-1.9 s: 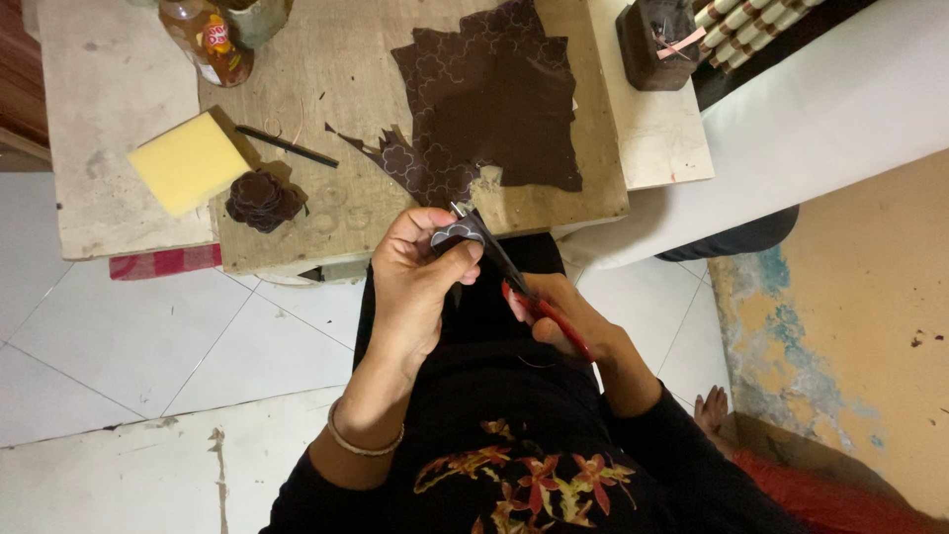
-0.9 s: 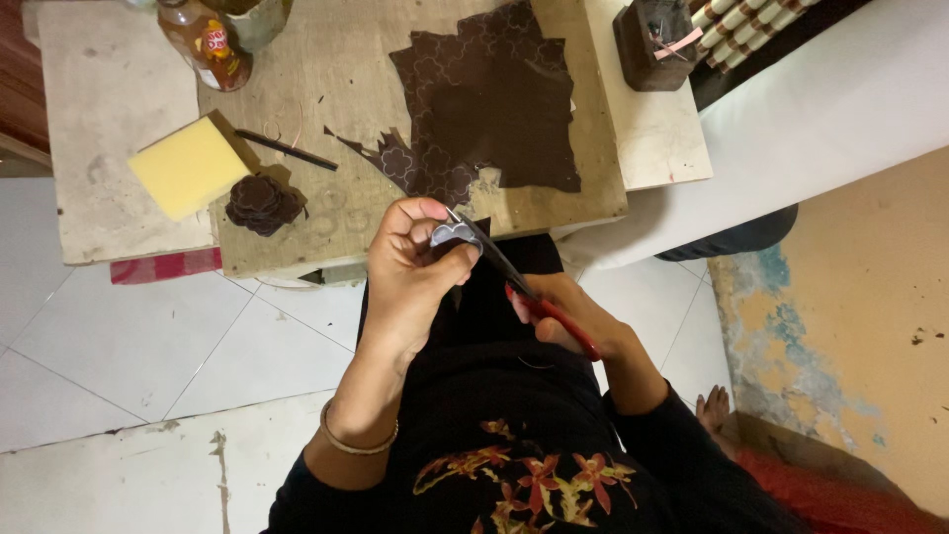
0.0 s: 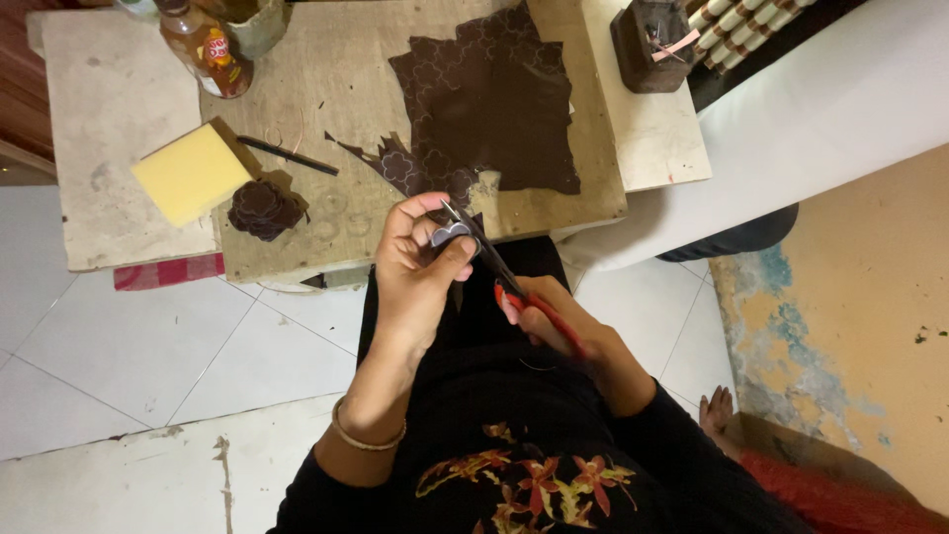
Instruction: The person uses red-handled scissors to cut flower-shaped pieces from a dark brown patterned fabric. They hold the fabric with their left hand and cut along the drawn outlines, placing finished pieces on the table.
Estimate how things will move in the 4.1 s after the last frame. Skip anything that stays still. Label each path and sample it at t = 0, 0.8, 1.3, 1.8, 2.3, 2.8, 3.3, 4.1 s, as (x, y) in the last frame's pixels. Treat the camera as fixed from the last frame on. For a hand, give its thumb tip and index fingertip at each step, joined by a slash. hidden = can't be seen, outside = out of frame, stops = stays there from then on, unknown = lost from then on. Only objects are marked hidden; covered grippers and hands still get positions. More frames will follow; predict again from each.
red-handled scissors: (515, 286) (505, 276) (507, 270) (508, 248) (506, 257) (542, 242) (498, 263) (507, 318)
small brown fabric flower: (452, 237) (448, 227) (441, 228) (429, 210) (391, 218) (385, 226) (418, 246) (451, 281)
left hand: (472, 239)/(446, 199) (461, 230)/(450, 208) (456, 231)/(444, 212) (434, 210)/(428, 198) (383, 214)/(381, 205) (376, 218)/(373, 210) (422, 244)/(411, 217) (464, 280)/(434, 233)
right hand: (517, 316)/(520, 319) (512, 305)/(512, 311) (516, 289)/(523, 305) (508, 262)/(508, 283) (501, 260)/(494, 286) (544, 229)/(516, 257) (497, 275)/(482, 291) (517, 371)/(495, 344)

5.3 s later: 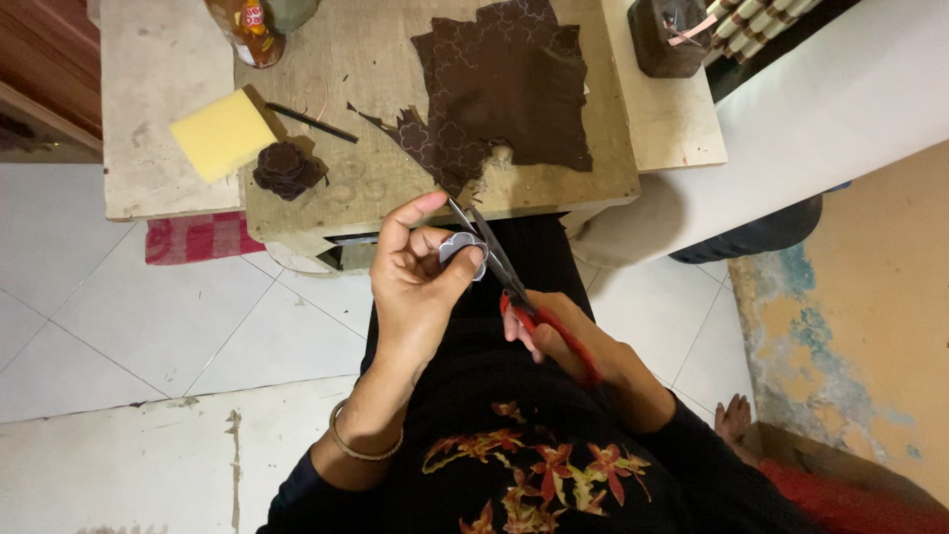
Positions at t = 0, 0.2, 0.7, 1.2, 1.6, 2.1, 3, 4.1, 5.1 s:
red-handled scissors: (520, 297) (517, 293) (511, 271) (507, 258) (507, 260) (505, 259) (529, 247) (570, 275) (516, 286)
small brown fabric flower: (463, 252) (464, 247) (288, 173) hidden hidden hidden hidden hidden hidden
brown fabric piece with flower outlines: (443, 151) (443, 151) (443, 151) (443, 151) (442, 152) (449, 170) (486, 162) (425, 188) (453, 209)
left hand: (476, 251)/(443, 196) (474, 248)/(446, 199) (301, 162)/(288, 156) (367, 178)/(355, 146) (466, 206)/(451, 171) (435, 182)/(405, 118) (456, 206)/(447, 189) (416, 219)/(427, 209) (466, 252)/(458, 231)
right hand: (520, 333)/(516, 336) (526, 322)/(528, 336) (525, 255)/(498, 298) (516, 250)/(498, 293) (507, 256)/(496, 295) (500, 261)/(494, 297) (514, 253)/(491, 260) (557, 312)/(540, 281) (515, 331)/(504, 312)

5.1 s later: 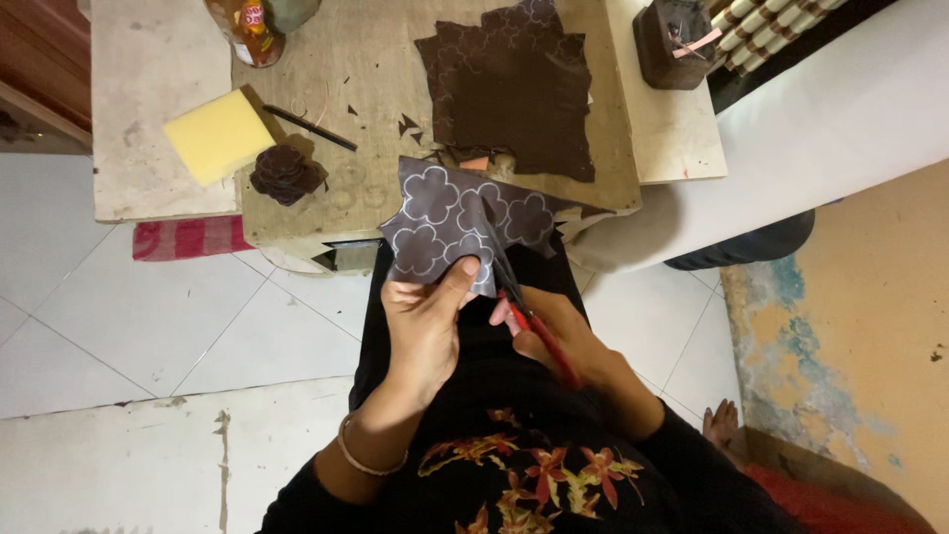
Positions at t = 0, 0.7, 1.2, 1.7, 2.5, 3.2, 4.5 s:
red-handled scissors: (516, 297) (529, 304) (530, 306) (525, 304) (526, 302) (524, 303) (545, 300)
left hand: (469, 265)/(461, 244) (484, 268)/(468, 240) (485, 271)/(466, 248) (483, 272)/(464, 249) (482, 276)/(460, 251) stops
right hand: (515, 343)/(503, 322) (540, 355)/(518, 324) (545, 359)/(520, 332) (546, 365)/(514, 332) (553, 357)/(530, 336) (515, 343)/(531, 330) (535, 333)/(559, 316)

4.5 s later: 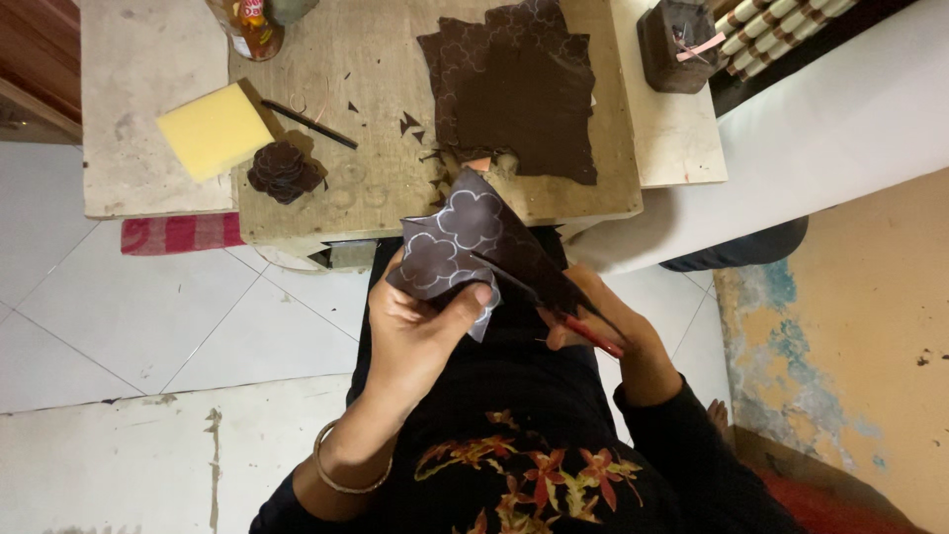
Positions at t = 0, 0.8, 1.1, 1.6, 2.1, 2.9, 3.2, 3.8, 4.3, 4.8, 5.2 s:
red-handled scissors: (546, 303) (561, 313) (557, 311) (553, 315) (532, 312) (531, 327) stops
brown fabric piece with flower outlines: (474, 245) (483, 251) (482, 246) (483, 244) (488, 247) (496, 258) (491, 257) (494, 264) (490, 262) (492, 270) (487, 270)
left hand: (483, 287)/(465, 251) (481, 296)/(481, 254) (480, 289)/(481, 249) (477, 288)/(481, 236) (485, 286)/(481, 239) (484, 275)/(483, 256) (483, 280)/(481, 255) (491, 286)/(489, 264) (492, 286)/(492, 262) stops
right hand: (535, 336)/(559, 318) (557, 349)/(578, 325) (561, 352)/(573, 331) (553, 357)/(568, 337) (537, 349)/(538, 342) (531, 367)/(532, 360) (533, 367)/(537, 366) (542, 370)/(543, 369) (531, 362)/(536, 365) stops

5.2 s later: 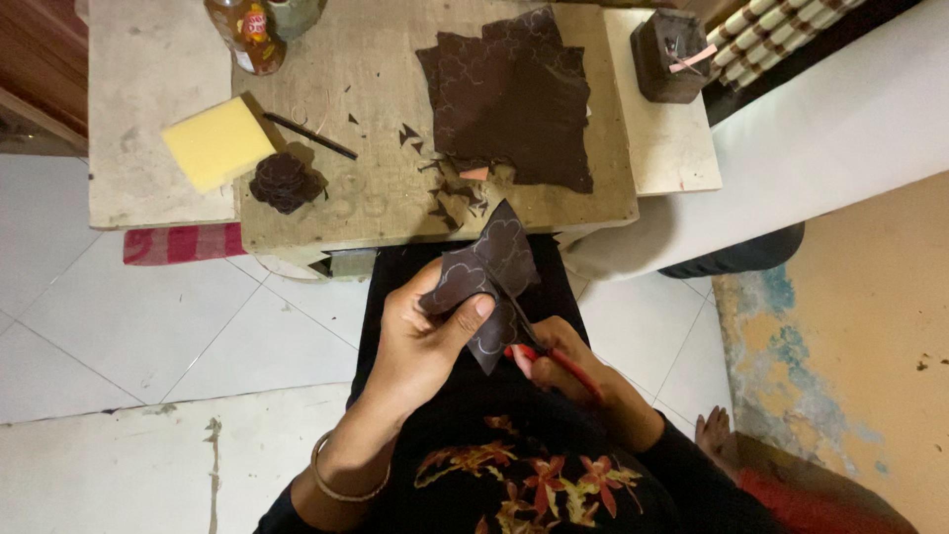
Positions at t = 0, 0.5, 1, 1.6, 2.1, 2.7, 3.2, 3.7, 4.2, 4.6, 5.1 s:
red-handled scissors: (534, 338) (532, 336) (525, 315) (487, 244) (468, 208) (515, 211) (583, 228) (588, 256) (577, 270) (525, 298) (512, 306)
brown fabric piece with flower outlines: (485, 277) (485, 279) (481, 280) (460, 209) (442, 180) (439, 199) (481, 260) (498, 281) (489, 283) (454, 263) (461, 271)
left hand: (490, 299)/(494, 267) (487, 300)/(491, 273) (485, 295)/(490, 270) (455, 221)/(456, 199) (445, 184)/(445, 167) (445, 197)/(442, 175) (478, 266)/(481, 235) (467, 280)/(504, 251) (506, 298)/(510, 248) (465, 266)/(460, 228) (487, 275)/(471, 238)
right hand: (533, 374)/(536, 373) (530, 373)/(536, 377) (527, 353)/(539, 354) (494, 253)/(500, 289) (471, 204)/(484, 249) (498, 233)/(484, 241) (531, 259)/(535, 257) (544, 279)/(542, 265) (538, 292)/(532, 274) (521, 343)/(492, 310) (496, 356)/(482, 326)

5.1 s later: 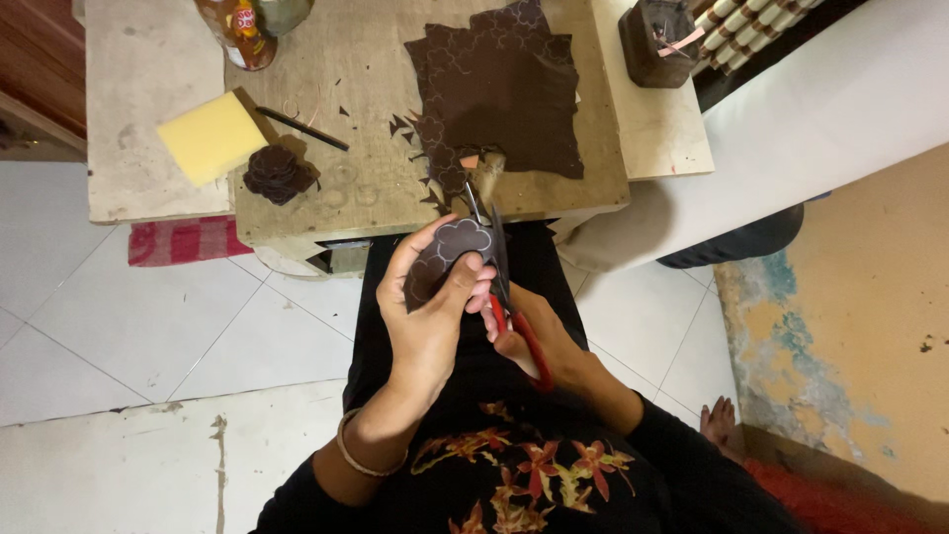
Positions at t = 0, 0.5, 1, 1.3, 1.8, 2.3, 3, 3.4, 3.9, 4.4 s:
red-handled scissors: (503, 291) (505, 291) (509, 292) (511, 293) (531, 283) (541, 261) (541, 255) (541, 264) (523, 293) (524, 301)
brown fabric piece with flower outlines: (449, 255) (447, 257) (443, 256) (441, 255) (444, 257) (466, 275) (492, 237) (451, 223) (458, 222) (472, 241)
left hand: (475, 257)/(459, 222) (472, 260)/(456, 226) (469, 259)/(454, 222) (467, 262)/(455, 224) (469, 266)/(455, 229) (484, 288)/(483, 261) (484, 267)/(461, 261) (440, 241)/(423, 212) (465, 253)/(442, 204) (481, 268)/(455, 218)
right hand: (486, 338)/(474, 312) (533, 343)/(486, 318) (537, 341)/(501, 325) (540, 339)/(508, 326) (551, 326)/(525, 318) (520, 301)/(511, 267) (499, 284)/(499, 286) (527, 304)/(512, 279) (526, 345)/(505, 308) (538, 352)/(498, 313)

